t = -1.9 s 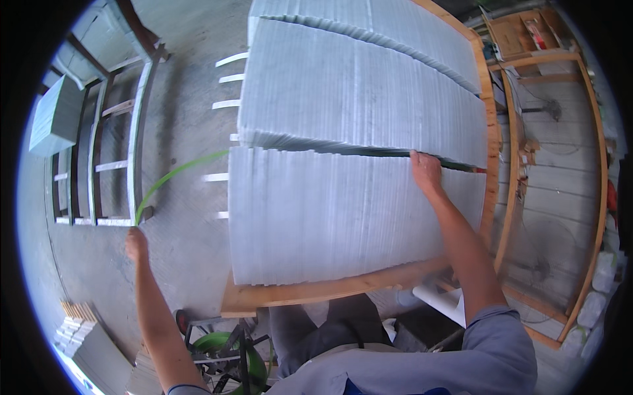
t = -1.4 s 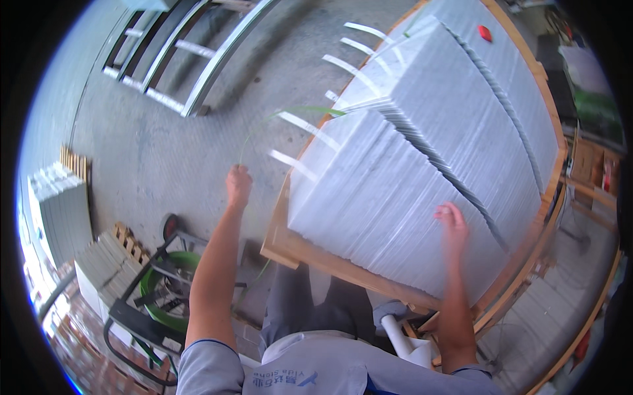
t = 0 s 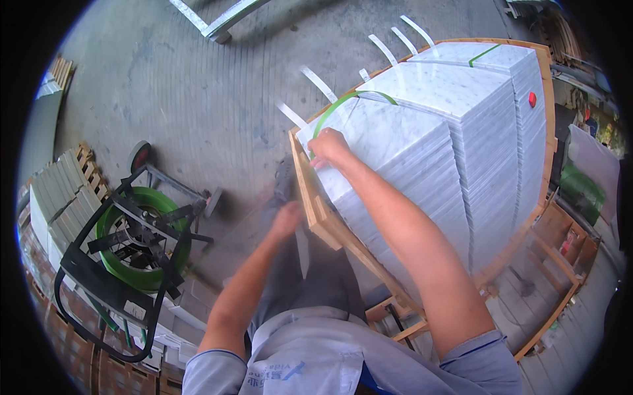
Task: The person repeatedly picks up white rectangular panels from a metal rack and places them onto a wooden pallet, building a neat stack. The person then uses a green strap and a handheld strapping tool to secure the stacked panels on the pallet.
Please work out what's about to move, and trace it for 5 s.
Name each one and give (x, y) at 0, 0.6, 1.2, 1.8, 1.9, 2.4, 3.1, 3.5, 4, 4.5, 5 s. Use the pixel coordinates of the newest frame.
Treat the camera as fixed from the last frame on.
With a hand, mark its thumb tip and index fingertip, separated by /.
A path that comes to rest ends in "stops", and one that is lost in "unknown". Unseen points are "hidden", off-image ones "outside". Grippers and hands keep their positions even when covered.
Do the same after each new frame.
green plastic strap: (341, 100) (355, 100) (305, 210) (315, 262) (316, 265) (325, 255) (353, 246) (350, 252) (338, 254) stops
green strap tensioner tool: hidden hidden hidden hidden hidden (93, 285) (93, 285) (94, 291) (94, 285) (84, 336) (122, 388)
left hand: (304, 208)/(303, 204) (324, 216)/(326, 212) (306, 221)/(299, 226) (297, 264)/(292, 258) (299, 271)/(295, 265) (317, 288)/(317, 285) (195, 314)/(197, 312) (103, 296)/(103, 295) (104, 282)/(106, 283) (98, 328)/(103, 329) (143, 382)/(139, 376)
right hand: (310, 146)/(314, 148) (314, 148)/(320, 152) (383, 284)/(371, 275) (364, 314)/(358, 313) (362, 311)/(356, 310) (325, 280)/(325, 276) (357, 270)/(355, 270) (353, 274)/(350, 273) (343, 279)/(340, 276) (344, 274)/(343, 272) (347, 271)/(347, 267)

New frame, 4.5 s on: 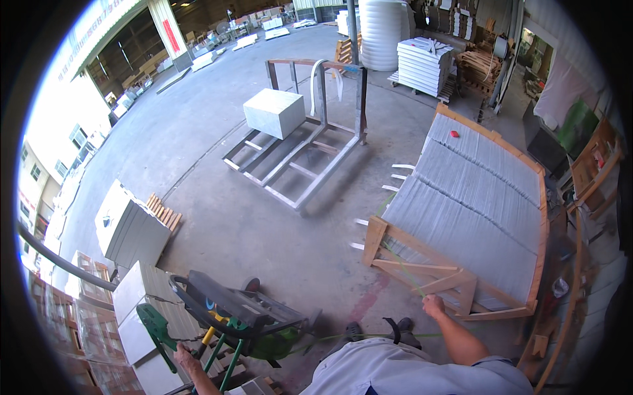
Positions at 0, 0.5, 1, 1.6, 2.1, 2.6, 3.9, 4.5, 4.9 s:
green plastic strap: (412, 281) (416, 285) (419, 291) (424, 287) (424, 281) (415, 300) (422, 294) (424, 295) (416, 298)
green strap tensioner tool: (158, 331) (238, 263) (461, 244) (463, 238) (463, 238) (461, 240) (465, 239) (462, 240) (474, 243)
left hand: (178, 342)/(183, 347) (241, 306)/(239, 306) (443, 257)/(434, 253) (429, 266)/(431, 263) (405, 288)/(402, 287) (397, 295)/(397, 295) (407, 294)/(404, 294) (408, 295)/(404, 295) (401, 297)/(400, 295)
right hand: (425, 299)/(425, 302) (427, 298)/(427, 298) (425, 298)/(424, 302) (429, 293)/(429, 297) (443, 274)/(443, 275) (446, 234)/(442, 242) (472, 253)/(476, 253) (468, 256)/(473, 258) (476, 264)/(477, 269)

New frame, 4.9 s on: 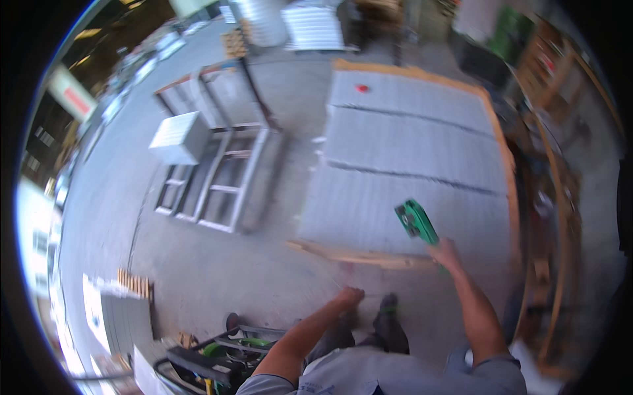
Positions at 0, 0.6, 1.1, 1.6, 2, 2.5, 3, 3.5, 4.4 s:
green plastic strap: (376, 295) (389, 296) (392, 297) (393, 290) (393, 290) (392, 289) (385, 290) (382, 291) (400, 284)
green strap tensioner tool: (419, 223) (420, 343) (411, 324) (394, 312) (392, 312) (392, 310) (391, 307) (391, 301) (386, 301)
left hand: (358, 300)/(358, 298) (356, 296)/(354, 297) (379, 298)/(373, 298) (384, 287)/(379, 286) (385, 287)/(378, 287) (385, 287)/(377, 287) (378, 289)/(371, 290) (377, 293)/(369, 294) (368, 299)/(367, 299)
right hand: (428, 248)/(432, 252) (405, 352)/(402, 355) (395, 336)/(394, 339) (378, 320)/(376, 322) (375, 318)/(372, 321) (375, 318)/(373, 321) (372, 315)/(371, 318) (373, 309)/(371, 311) (366, 307)/(364, 309)

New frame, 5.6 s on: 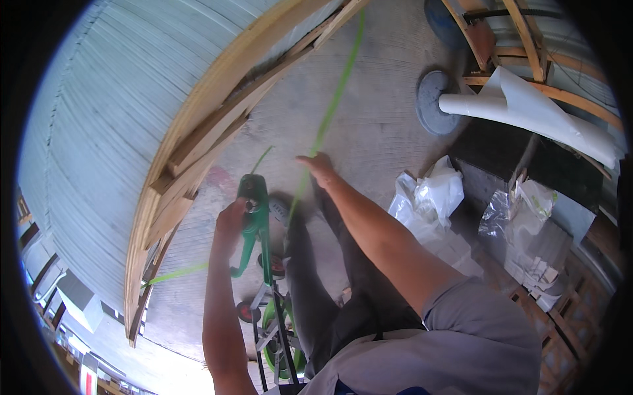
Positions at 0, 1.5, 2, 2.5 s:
green plastic strap: (321, 133) (346, 171) (182, 216) (300, 181)
right hand: (300, 158)/(307, 162) (319, 249)/(314, 252) (180, 264)/(174, 239) (262, 256)/(264, 251)

